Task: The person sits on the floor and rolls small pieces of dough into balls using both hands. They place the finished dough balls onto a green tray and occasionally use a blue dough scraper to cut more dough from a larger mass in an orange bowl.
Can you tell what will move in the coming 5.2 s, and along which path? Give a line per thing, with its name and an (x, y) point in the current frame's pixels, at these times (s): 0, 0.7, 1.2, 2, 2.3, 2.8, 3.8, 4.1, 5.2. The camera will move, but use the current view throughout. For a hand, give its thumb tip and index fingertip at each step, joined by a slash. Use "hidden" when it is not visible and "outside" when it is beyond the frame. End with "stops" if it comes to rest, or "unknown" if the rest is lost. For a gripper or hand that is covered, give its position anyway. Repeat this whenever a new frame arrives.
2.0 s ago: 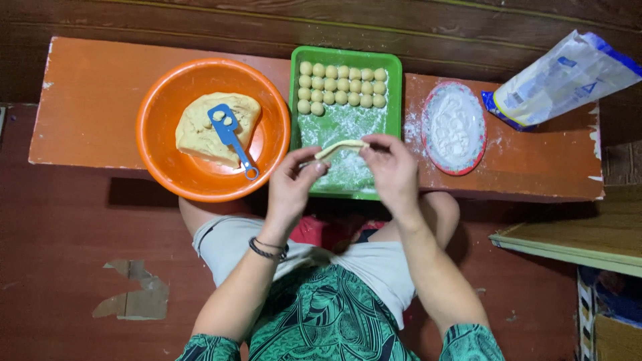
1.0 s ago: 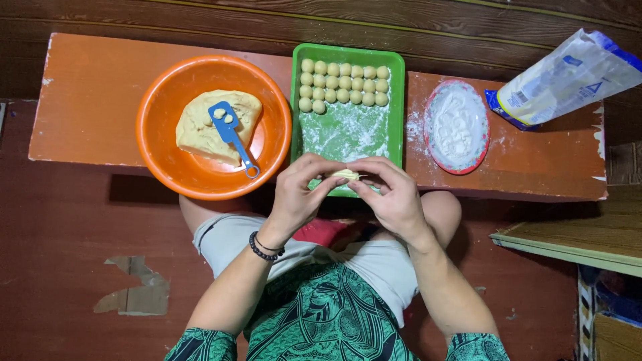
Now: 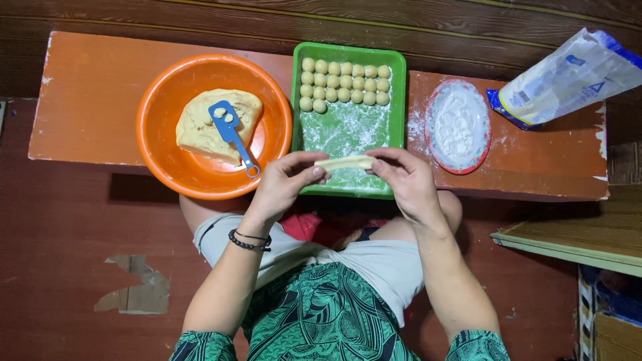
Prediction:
small pale yellow dough piece: (345, 162) (343, 163) (339, 173) (345, 164) (347, 144) (349, 150) (345, 168) (345, 159) (345, 170)
left hand: (325, 169)/(326, 152) (325, 168)/(323, 146) (341, 175)/(340, 165) (331, 171)/(332, 157) (328, 161)/(322, 141) (339, 180)/(343, 156) (331, 174)/(332, 157) (326, 166)/(321, 151) (347, 172)/(348, 158)
right hand: (373, 161)/(370, 147) (355, 167)/(354, 148) (346, 181)/(346, 166) (365, 164)/(368, 149) (369, 153)/(375, 141) (355, 159)/(363, 144) (363, 172)/(363, 158) (371, 162)/(374, 149) (353, 178)/(354, 168)

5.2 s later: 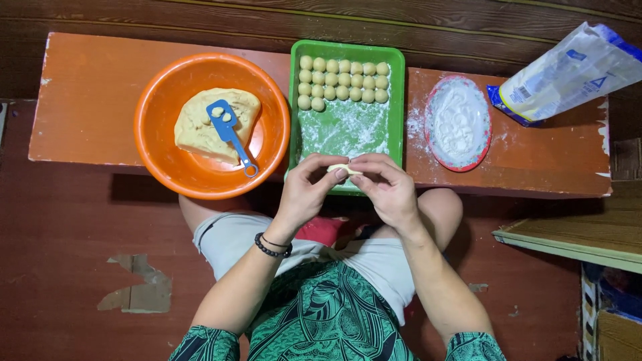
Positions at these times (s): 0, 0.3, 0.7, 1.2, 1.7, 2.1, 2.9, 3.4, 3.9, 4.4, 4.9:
small pale yellow dough piece: (343, 168) (347, 171) (346, 175) (345, 170) (347, 170) (347, 156) (345, 170) (346, 170) (345, 148) (341, 170) (344, 170)
left hand: (344, 170)/(346, 156) (346, 179)/(347, 162) (349, 181)/(349, 167) (337, 178)/(337, 160) (328, 176)/(327, 162) (342, 171)/(337, 155) (344, 179)/(346, 163) (329, 176)/(329, 159) (340, 179)/(338, 154) (347, 176)/(346, 159) (334, 177)/(336, 162)
right hand: (351, 176)/(352, 166) (358, 169)/(361, 152) (360, 174)/(361, 160) (364, 174)/(361, 159) (377, 172)/(373, 158) (349, 166)/(354, 154) (356, 174)/(358, 156) (368, 171)/(366, 155) (346, 171)/(356, 145) (348, 175)/(348, 159) (361, 172)/(362, 154)

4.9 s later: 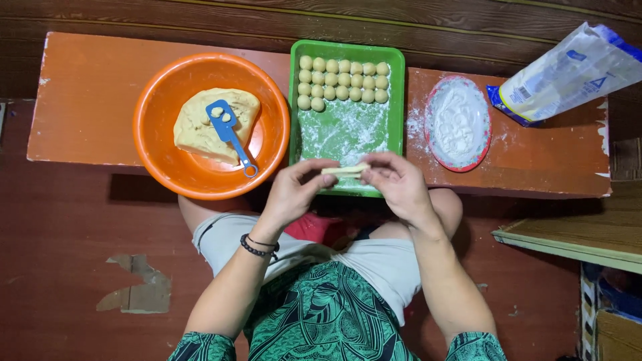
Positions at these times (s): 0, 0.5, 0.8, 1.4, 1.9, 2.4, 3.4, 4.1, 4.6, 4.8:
small pale yellow dough piece: (345, 170) (344, 155) (343, 151) (342, 175) (342, 164) (346, 152) (351, 173) (345, 150) (340, 169) (339, 173)
left hand: (335, 177)/(337, 163) (323, 163)/(319, 148) (338, 181)/(337, 156) (344, 180)/(343, 167) (325, 169)/(325, 154) (340, 183)/(335, 153) (342, 182)/(344, 166) (337, 180)/(329, 147) (345, 176)/(344, 158) (342, 174)/(342, 163)
right hand: (362, 173)/(363, 155) (372, 160)/(374, 143) (343, 172)/(354, 144) (356, 176)/(353, 163) (366, 169)/(365, 154) (348, 169)/(357, 145) (365, 173)/(368, 149) (346, 171)/(356, 143) (349, 172)/(346, 160) (348, 181)/(346, 165)

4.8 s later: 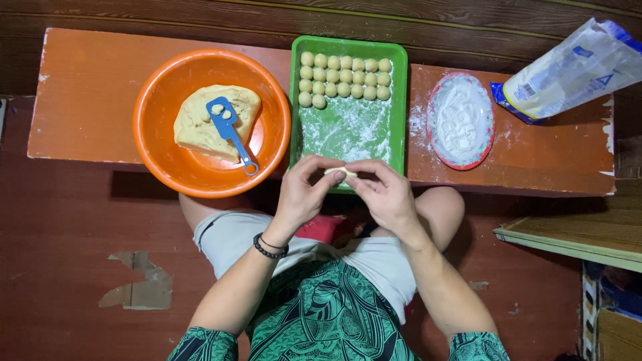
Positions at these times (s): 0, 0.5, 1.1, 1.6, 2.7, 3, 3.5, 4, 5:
small pale yellow dough piece: (340, 171) (345, 167) (352, 150) (320, 163) hidden hidden hidden hidden hidden
left hand: (343, 173)/(344, 162) (332, 169)/(331, 151) (340, 188)/(330, 148) (318, 141)/(322, 128) (333, 172)/(350, 159) (338, 174)/(356, 173) (326, 154)/(349, 155) (320, 165)/(349, 155) (342, 184)/(355, 184)
right hand: (349, 180)/(348, 164) (364, 173)/(368, 144) (350, 175)/(379, 138) (353, 179)/(375, 139) (302, 190)/(315, 138) (317, 181)/(327, 130) (323, 178)/(328, 134) (305, 205)/(316, 155) (322, 184)/(330, 142)

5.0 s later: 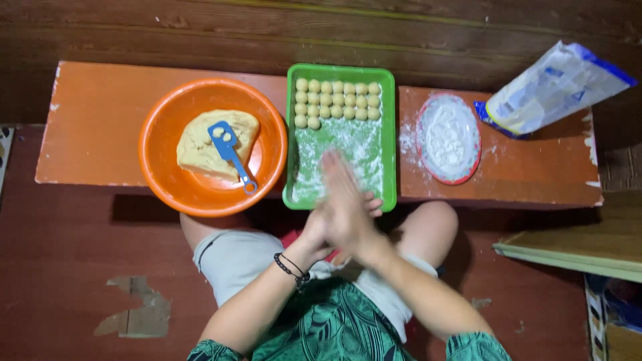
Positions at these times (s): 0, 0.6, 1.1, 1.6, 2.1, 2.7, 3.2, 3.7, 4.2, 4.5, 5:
small pale yellow dough piece: hidden hidden hidden (344, 188) (356, 181) (454, 150) (340, 198) hidden hidden hidden (311, 179)
left hand: (335, 199)/(347, 199) (293, 170)/(327, 156) (311, 166)/(332, 160) (344, 194)/(349, 173) (339, 182)/(354, 178) (342, 202)/(353, 199) (340, 171)/(356, 169) (315, 167)/(349, 162) (322, 188)/(342, 188) (328, 184)/(339, 178) (305, 157)/(328, 153)
right hand: (315, 198)/(320, 158) (305, 200)/(310, 158) (290, 223)/(288, 183) (340, 183)/(341, 137) (359, 187)/(360, 169) (452, 152)/(456, 146) (360, 173)/(360, 151) (301, 202)/(301, 160) (304, 192)/(311, 156) (312, 187)/(316, 149) (349, 155)/(350, 147)

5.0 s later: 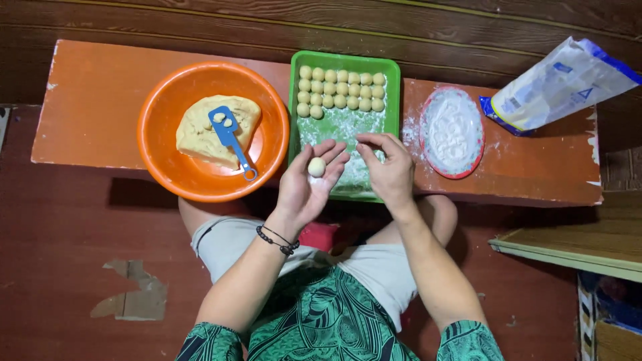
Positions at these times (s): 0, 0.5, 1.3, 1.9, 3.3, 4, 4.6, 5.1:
small pale yellow dough piece: (316, 167) (311, 177) hidden hidden hidden (332, 165) (338, 167) (339, 171)
left hand: (311, 144)/(334, 142) (319, 157)/(327, 130) (313, 153)/(342, 145) (311, 170)/(323, 145) (312, 150)/(346, 147) (336, 169)/(332, 151) (338, 172)/(339, 157) (336, 174)/(338, 162)
right hand: (356, 145)/(357, 136) (360, 162)/(358, 156) (315, 182)/(315, 139) (302, 181)/(309, 147) (298, 204)/(296, 165) (340, 178)/(344, 155) (345, 174)/(346, 160) (348, 174)/(348, 162)

